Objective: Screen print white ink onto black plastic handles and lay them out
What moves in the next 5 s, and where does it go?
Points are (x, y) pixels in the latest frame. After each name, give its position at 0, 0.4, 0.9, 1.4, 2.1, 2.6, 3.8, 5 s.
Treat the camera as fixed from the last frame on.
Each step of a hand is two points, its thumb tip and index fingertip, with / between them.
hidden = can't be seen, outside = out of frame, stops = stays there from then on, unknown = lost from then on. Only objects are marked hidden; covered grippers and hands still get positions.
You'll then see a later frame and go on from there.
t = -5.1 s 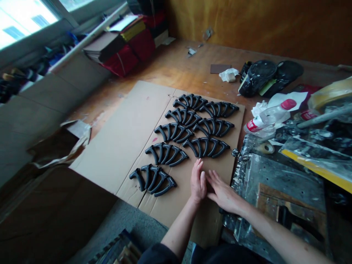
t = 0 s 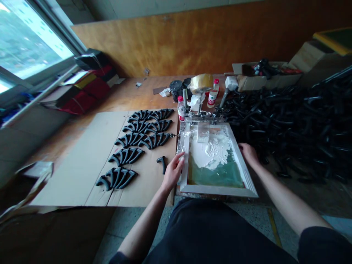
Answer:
aluminium screen printing frame: (212, 157) (210, 156) (210, 156) (221, 149) (240, 116) (240, 116) (210, 156) (239, 118)
small ink-covered squeegee: (203, 133) (203, 140) (202, 161) (206, 107) (206, 107) (206, 107) (204, 161) (205, 108)
black plastic handle: hidden hidden hidden hidden (179, 159) (156, 163) (159, 163) (159, 163)
black plastic handle: hidden hidden hidden hidden hidden (231, 146) hidden (204, 156)
left hand: (183, 158)/(185, 154) (187, 163)/(184, 156) (187, 163)/(185, 156) (174, 139)/(184, 140) (178, 161)/(180, 166) (162, 163)/(158, 167) (186, 161)/(184, 155) (186, 137)/(193, 138)

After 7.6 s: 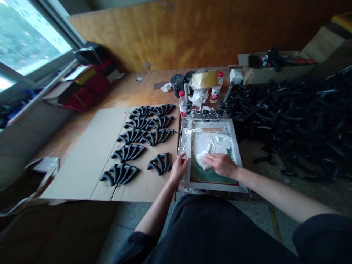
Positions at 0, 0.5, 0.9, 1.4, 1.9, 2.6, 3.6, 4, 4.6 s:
aluminium screen printing frame: (214, 153) (222, 152) (247, 113) (247, 113) (247, 113) (214, 155) (214, 154) (235, 135) (204, 111)
small ink-covered squeegee: (205, 161) (208, 101) (208, 101) (208, 101) (208, 101) (208, 101) (206, 140) (209, 104) (209, 104)
black plastic handle: hidden hidden (207, 154) (148, 172) (151, 177) stops
black plastic handle: hidden hidden hidden (258, 158) (207, 157) hidden hidden (209, 156) (168, 167)
left hand: (189, 158)/(186, 154) (176, 140)/(187, 142) (188, 136)/(194, 136) (156, 167)/(158, 174) (161, 149)/(164, 155) (189, 160)/(184, 152) (189, 159)/(185, 152) (172, 125)/(186, 126) (175, 165)/(180, 170)
right hand: (211, 161)/(206, 161) (234, 118)/(232, 116) (212, 155)/(213, 155) (259, 160)/(251, 155) (213, 155)/(206, 153) (223, 133)/(225, 121) (206, 145)/(202, 137) unknown

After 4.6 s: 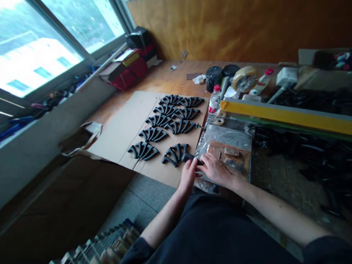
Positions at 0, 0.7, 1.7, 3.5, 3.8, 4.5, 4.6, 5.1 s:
aluminium screen printing frame: (278, 117) (278, 117) (278, 117) (278, 117) (278, 117) (278, 117) (278, 117) (289, 130)
black plastic handle: (185, 150) (185, 150) (185, 146) (182, 141) stops
black plastic handle: (168, 161) (163, 165) (164, 152) (164, 144) stops
black plastic handle: (191, 158) (182, 146) (185, 142) (188, 142) stops
black plastic handle: hidden hidden hidden hidden hidden (237, 160) (230, 157) (233, 158)
left hand: (196, 158)/(198, 164) (170, 163)/(173, 170) (171, 151)/(172, 157) (188, 159)/(181, 159) (188, 160)/(181, 160) (192, 145)/(191, 145) (194, 142)/(193, 142) (213, 108)/(224, 117)
right hand: (199, 163)/(201, 163) (177, 155)/(180, 155) (182, 147)/(181, 148) unknown

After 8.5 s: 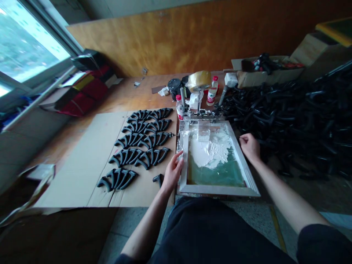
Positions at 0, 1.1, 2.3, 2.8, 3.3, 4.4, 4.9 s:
aluminium screen printing frame: (213, 157) (212, 156) (237, 111) (242, 108) (212, 156) (211, 157) (241, 116)
small ink-covered squeegee: (203, 131) (203, 144) (207, 102) (207, 102) (207, 102) (204, 136) (205, 104)
black plastic handle: hidden hidden (236, 154) (203, 157) hidden hidden (203, 156)

